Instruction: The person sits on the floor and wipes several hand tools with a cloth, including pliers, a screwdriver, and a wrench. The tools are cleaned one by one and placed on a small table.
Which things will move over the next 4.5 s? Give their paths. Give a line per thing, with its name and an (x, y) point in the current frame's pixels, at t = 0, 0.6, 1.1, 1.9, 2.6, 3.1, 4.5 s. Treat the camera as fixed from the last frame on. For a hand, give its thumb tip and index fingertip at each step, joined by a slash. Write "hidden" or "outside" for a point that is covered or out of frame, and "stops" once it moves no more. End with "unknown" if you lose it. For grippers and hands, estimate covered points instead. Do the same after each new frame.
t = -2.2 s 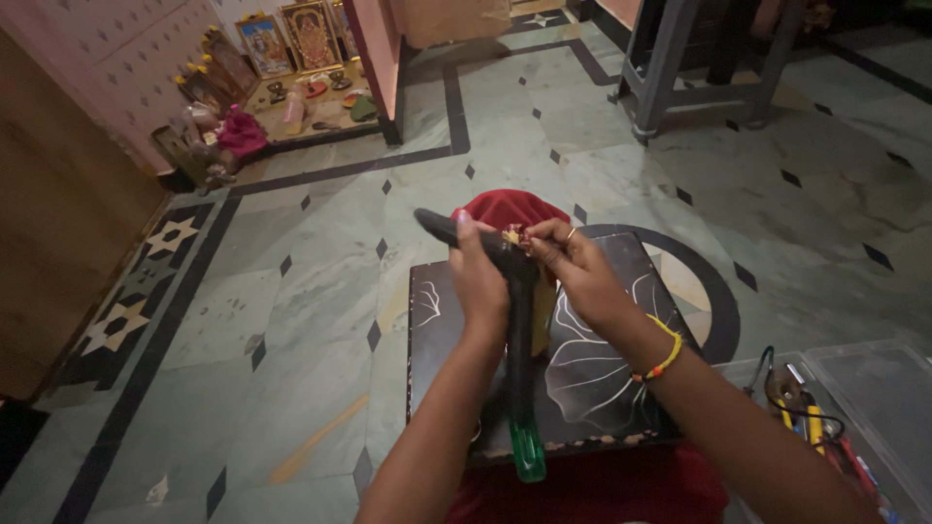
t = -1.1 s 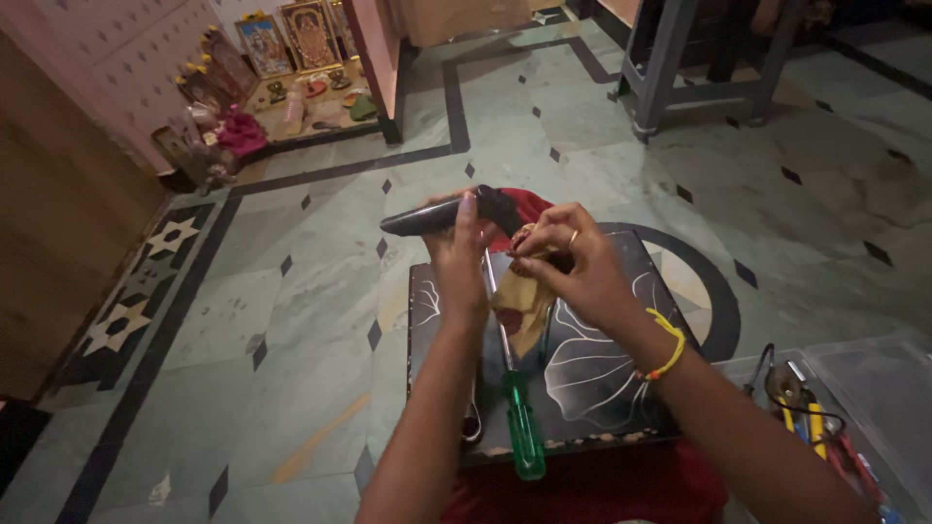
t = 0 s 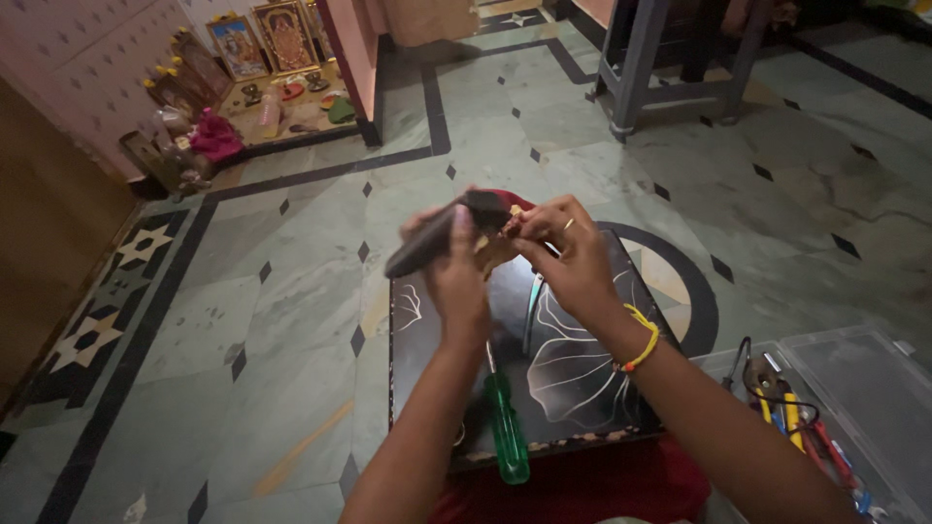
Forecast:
black hinged L-shaped tool: (469, 214) (475, 218) (411, 210) (411, 206) (481, 218) (408, 206) (402, 211)
yellow cloth with maroon pattern: (499, 247) (511, 234) (494, 272) (513, 290) (508, 242) (494, 282) (508, 287)
left hand: (462, 217)/(440, 211) (476, 216)/(462, 210) (383, 214)/(366, 217) (383, 210)/(366, 210) (476, 222)/(456, 214) (380, 210)/(366, 212) (370, 213)/(388, 211)
right hand: (517, 243)/(524, 236) (517, 245)/(526, 236) (511, 258)/(515, 242) (517, 260)/(524, 249) (520, 243)/(519, 235) (515, 255)/(512, 245) (530, 261)/(523, 250)

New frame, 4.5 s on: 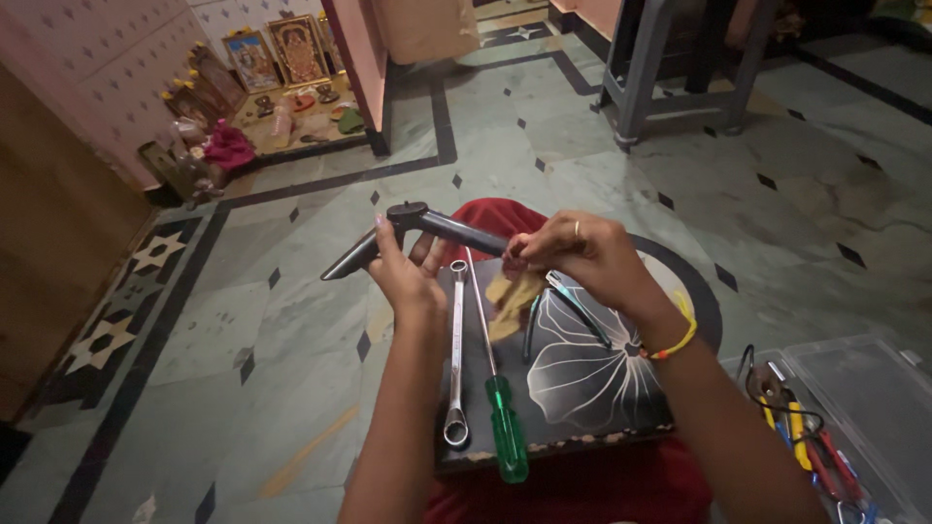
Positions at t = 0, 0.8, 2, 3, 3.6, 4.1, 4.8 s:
black hinged L-shaped tool: (411, 217) (521, 239) (526, 242) (508, 267) (519, 243) (530, 270) (522, 323)
yellow cloth with maroon pattern: (513, 291) (552, 239) (565, 271) (550, 296) (549, 278) (605, 225) (511, 249)
left hand: (380, 218)/(397, 217) (515, 230)/(507, 222) (509, 232)/(499, 217) (490, 221)/(478, 196) (556, 275)/(556, 267) (558, 276)/(542, 232) (534, 280)/(521, 236)
right hand: (535, 266)/(528, 255) (535, 237)/(540, 225) (551, 231)/(552, 222) (535, 262)/(519, 257) (539, 259)/(537, 249) (631, 177)/(650, 164) (539, 266)/(522, 255)

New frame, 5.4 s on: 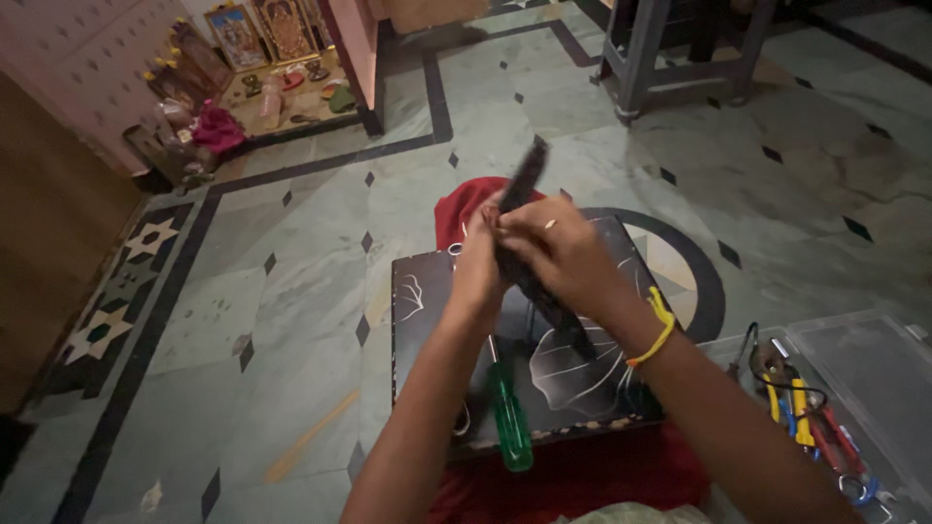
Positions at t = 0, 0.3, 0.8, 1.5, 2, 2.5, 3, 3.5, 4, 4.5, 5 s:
black hinged L-shaped tool: (511, 255) (453, 224) (503, 231) (419, 237) (449, 220) (487, 224) (473, 214) (526, 236) (530, 263) (522, 261) (547, 261)
yellow cloth with maroon pattern: (497, 221) (479, 260) (494, 240) (513, 329) (484, 276) (546, 278) (524, 273) (573, 249) (532, 254) (515, 243) (563, 215)
left hand: (481, 215)/(505, 199) (423, 211)/(438, 193) (461, 202)/(488, 185) (396, 203)/(398, 200) (388, 204)/(462, 163) (447, 203)/(509, 206) (465, 209)/(514, 189) (565, 239)/(571, 253) (566, 282)/(550, 255) (554, 266)/(519, 218) (573, 282)/(535, 206)
right hand: (515, 238)/(511, 226) (502, 277)/(487, 265) (513, 253)/(507, 249) (517, 306)/(517, 309) (502, 287)/(484, 283) (534, 242)/(524, 218) (513, 247)/(508, 219) (559, 209)/(553, 201) (536, 257)/(542, 241) (529, 251)/(522, 240) (554, 195)/(556, 180)

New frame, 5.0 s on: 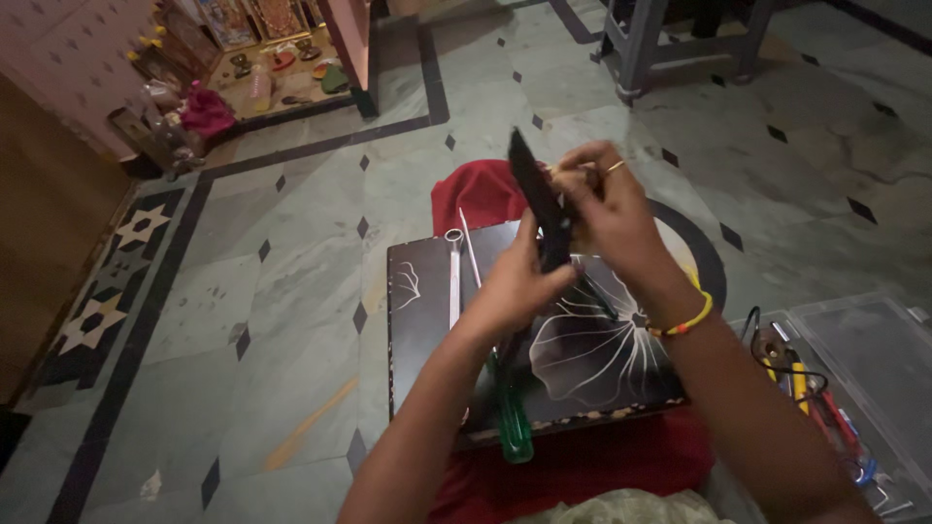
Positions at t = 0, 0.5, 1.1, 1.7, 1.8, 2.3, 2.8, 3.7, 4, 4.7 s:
black hinged L-shaped tool: (553, 245) (538, 243) (590, 274) (581, 274) (546, 247) (489, 203) (623, 241) (629, 329) stops
yellow cloth with maroon pattern: (571, 196) (544, 212) (568, 190) (602, 169) (620, 155) (568, 279) (676, 330) (709, 259) (669, 229) hidden
left hand: (580, 266)/(541, 187) (558, 254)/(522, 197) (598, 312)/(581, 250) (598, 306)/(587, 273) (568, 265)/(559, 262) (473, 182)/(500, 190) (594, 251)/(597, 230) (624, 289)/(629, 241) (638, 270)/(663, 232) (582, 288)/(604, 266)
right hand: (562, 175)/(564, 160) (543, 219)/(550, 199) (568, 190)/(580, 163) (640, 141)/(648, 132) (662, 123)/(675, 115) (523, 227)/(526, 206) (613, 256)/(621, 238) (689, 204)/(699, 212) (648, 225)/(657, 222) (601, 247)/(611, 246)

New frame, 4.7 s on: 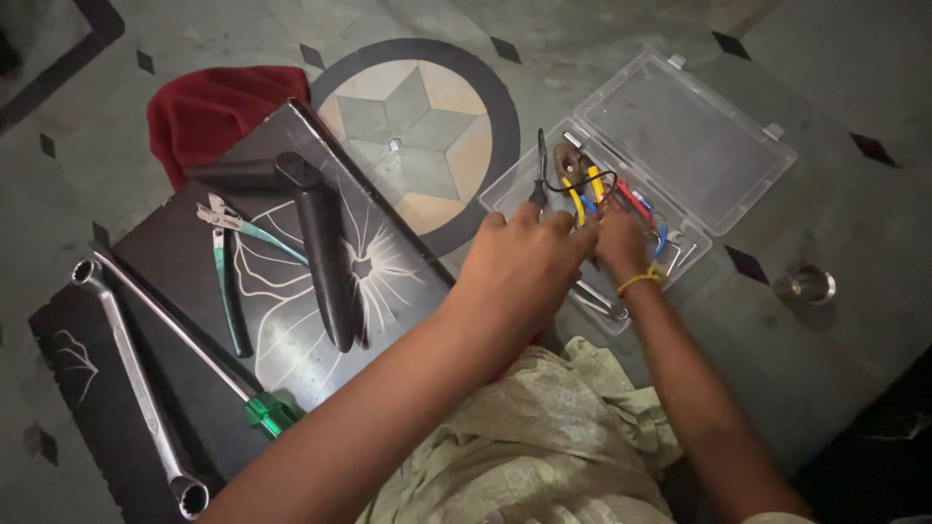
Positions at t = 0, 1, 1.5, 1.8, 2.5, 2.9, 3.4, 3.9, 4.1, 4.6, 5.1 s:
yellow cloth with maroon pattern: hidden (743, 203) (536, 182) (523, 218) (523, 222) (512, 197) (510, 195) (518, 217) (516, 223) (532, 229) (507, 242)
yellow-handled cutting pliers: (581, 182) (589, 275) (481, 147) (518, 168) (502, 162) (518, 156) (510, 152) (512, 150) (510, 151) (500, 154) (470, 174)
left hand: (556, 263)/(577, 238) (604, 304)/(576, 263) (445, 171)/(467, 203) (474, 191)/(486, 225) (469, 180)/(480, 226) (483, 178)/(501, 210) (480, 176)/(486, 205) (481, 179)/(480, 216) (474, 182)/(476, 211) (462, 178)/(480, 204) (466, 178)/(471, 184)
right hand: (587, 219)/(597, 219) (633, 271)/(603, 241) (549, 88)/(566, 87) (538, 145)/(549, 145) (548, 134)/(526, 165) (516, 150)/(513, 162) (511, 153)/(506, 158) (529, 143)/(506, 163) (533, 140)/(500, 167) (535, 153)/(506, 190) (514, 180)/(490, 208)

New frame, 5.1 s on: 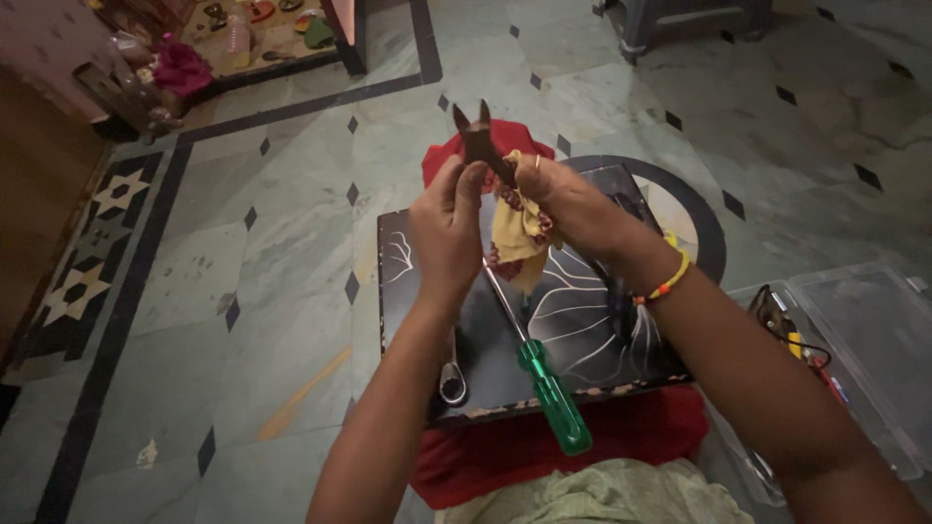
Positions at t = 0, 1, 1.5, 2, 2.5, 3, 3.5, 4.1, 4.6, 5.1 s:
yellow cloth with maroon pattern: (520, 233) (527, 224) (513, 226) (518, 219) (509, 226) (526, 166) (515, 206) (513, 211) (523, 161) (516, 144)
yellow-handled cutting pliers: (482, 160) (436, 153) (485, 170) (418, 148) (436, 147) (482, 158) (480, 157) (461, 151) (428, 152) (427, 149)
left hand: (480, 164)/(483, 171) (427, 159)/(450, 167) (475, 171)/(476, 163) (411, 155)/(441, 167) (424, 155)/(448, 177) (477, 165)/(489, 179) (479, 166)/(489, 179) (449, 163)/(473, 169) (400, 163)/(436, 191) (409, 165)/(448, 190)
right hand: (532, 168)/(503, 197) (502, 187)/(513, 208) (507, 184)/(506, 196) (507, 175)/(513, 200) (507, 179)/(506, 196) (553, 135)/(517, 143) (508, 180)/(496, 194) (523, 158)/(492, 164) (551, 146)/(527, 113) (534, 172)/(534, 117)

